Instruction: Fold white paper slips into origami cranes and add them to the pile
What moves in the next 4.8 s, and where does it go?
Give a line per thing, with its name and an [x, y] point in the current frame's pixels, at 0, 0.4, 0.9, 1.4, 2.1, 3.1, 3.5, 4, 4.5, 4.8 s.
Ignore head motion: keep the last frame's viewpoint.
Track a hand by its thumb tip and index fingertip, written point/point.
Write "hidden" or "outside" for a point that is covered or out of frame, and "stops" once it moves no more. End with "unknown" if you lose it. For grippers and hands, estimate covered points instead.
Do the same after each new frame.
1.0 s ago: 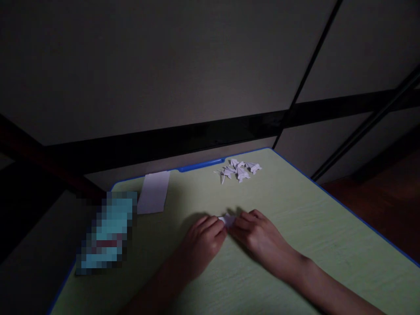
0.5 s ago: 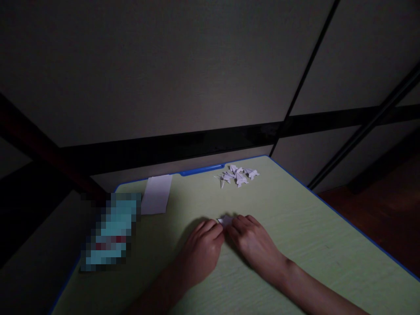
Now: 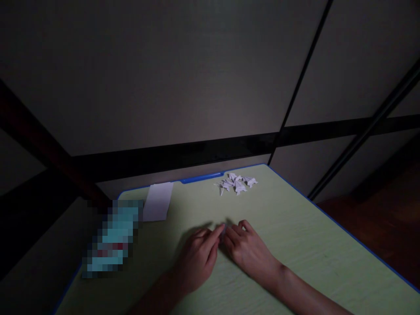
folded white origami figure: [223, 231] [223, 229] [218, 232] [220, 235] [230, 227] [230, 226] [201, 190] [201, 190] [195, 191] [201, 199]
left hand: [215, 243]/[226, 226] [211, 227]/[207, 211] [230, 241]/[227, 251] [229, 244]/[230, 253] [196, 214]/[197, 212] [202, 220]/[201, 218] [202, 220]/[201, 218] [189, 208]/[188, 200] [193, 191]/[192, 188] [196, 199]/[197, 202]
right hand: [225, 241]/[224, 242] [228, 228]/[227, 237] [224, 231]/[227, 242] [226, 232]/[232, 249] [237, 216]/[242, 233] [238, 247]/[233, 235] [239, 245]/[233, 238] [240, 245]/[231, 236] stops

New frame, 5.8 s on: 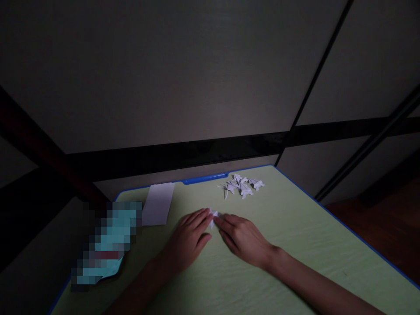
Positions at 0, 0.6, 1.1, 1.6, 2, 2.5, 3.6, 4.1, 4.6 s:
folded white origami figure: [214, 217] [210, 216] [209, 214] [211, 216] [214, 220] [213, 218] [263, 193] [258, 195] [258, 195]
left hand: [208, 235]/[216, 216] [207, 235]/[217, 223] [205, 233]/[213, 234] [206, 235]/[217, 223] [202, 232]/[212, 213] [195, 223]/[201, 211] [195, 224]/[202, 216] [195, 225]/[202, 220] [200, 225]/[196, 237]
right hand: [223, 232]/[215, 224] [221, 230]/[216, 223] [215, 237]/[214, 236] [224, 217]/[216, 214] [222, 215]/[219, 211] [211, 224]/[216, 216] [255, 196]/[260, 192] [252, 209]/[256, 217] [233, 233]/[237, 240]

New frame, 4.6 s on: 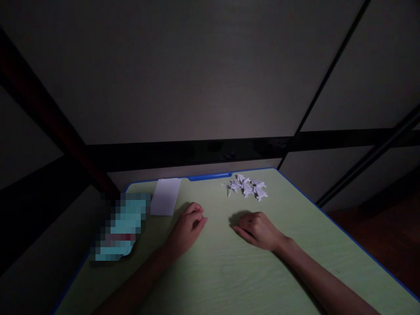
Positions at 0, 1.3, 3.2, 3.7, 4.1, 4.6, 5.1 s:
white paper slip: [166, 196] [166, 196] [171, 194] [171, 196] [171, 195] [171, 163] [224, 203]
left hand: [205, 218]/[202, 229] [167, 217]/[172, 202] [170, 208]/[171, 209] [171, 212]/[172, 207] [169, 206]/[172, 208] [150, 179]/[153, 181] [202, 214]/[201, 218]
right hand: [236, 227]/[238, 235] [235, 227]/[240, 234] [235, 226]/[241, 234] [235, 225]/[239, 232] [234, 224]/[241, 232] [235, 224]/[240, 232] [243, 203]/[240, 200]

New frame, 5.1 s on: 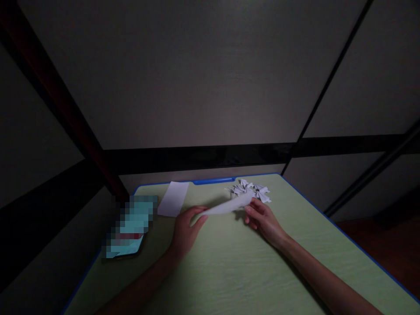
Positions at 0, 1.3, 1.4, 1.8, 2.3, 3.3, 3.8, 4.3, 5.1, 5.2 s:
white paper slip: [226, 207] [228, 218] [228, 218] [228, 217] [227, 217] [230, 226] [226, 232] [221, 237] stops
left hand: [205, 216]/[205, 220] [205, 211]/[219, 215] [203, 209]/[219, 216] [207, 214]/[213, 214] [209, 215]/[213, 215] [209, 217]/[217, 218] [217, 225]/[223, 224] [214, 218]/[227, 224] [218, 226]/[224, 226] [217, 225]/[222, 226]
right hand: [245, 207]/[243, 204] [241, 212]/[235, 210] [240, 212]/[235, 210] [240, 215]/[233, 212] [240, 215]/[233, 212] [235, 247]/[242, 202] [231, 262]/[232, 227] [228, 268]/[213, 236] unknown

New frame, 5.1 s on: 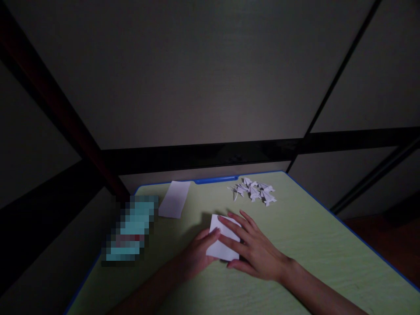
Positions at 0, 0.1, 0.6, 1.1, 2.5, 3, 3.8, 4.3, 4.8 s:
white paper slip: [224, 238] [223, 238] [223, 237] [223, 237] [233, 241] [226, 236] [222, 231] [218, 225] [220, 227]
left hand: [220, 229]/[227, 228] [219, 227]/[225, 228] [218, 225]/[226, 225] [219, 226]/[224, 227] [228, 231]/[233, 238] [221, 225]/[226, 228] [216, 222]/[221, 222] [212, 218]/[219, 220] [214, 218]/[220, 222]

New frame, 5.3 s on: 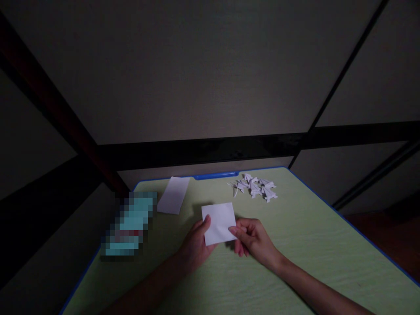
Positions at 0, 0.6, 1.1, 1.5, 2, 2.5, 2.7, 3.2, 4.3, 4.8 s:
white paper slip: [219, 223] [219, 222] [237, 241] [233, 269] [248, 275] [235, 262] [233, 267] [225, 262] [222, 232] [219, 228]
left hand: [214, 214]/[220, 218] [215, 216]/[219, 222] [224, 230]/[226, 233] [230, 245]/[226, 254] [229, 248]/[223, 255] [219, 228]/[217, 239] [227, 240]/[219, 250] [220, 231]/[212, 240] [217, 223]/[213, 227] [213, 218]/[211, 224]
right hand: [229, 227]/[236, 242] [228, 225]/[235, 241] [243, 223]/[246, 232] [234, 247]/[244, 255] [240, 246]/[246, 252] [237, 237]/[243, 246] [230, 240]/[234, 250] [238, 239]/[241, 247] [233, 230]/[229, 230] [233, 233]/[228, 228]

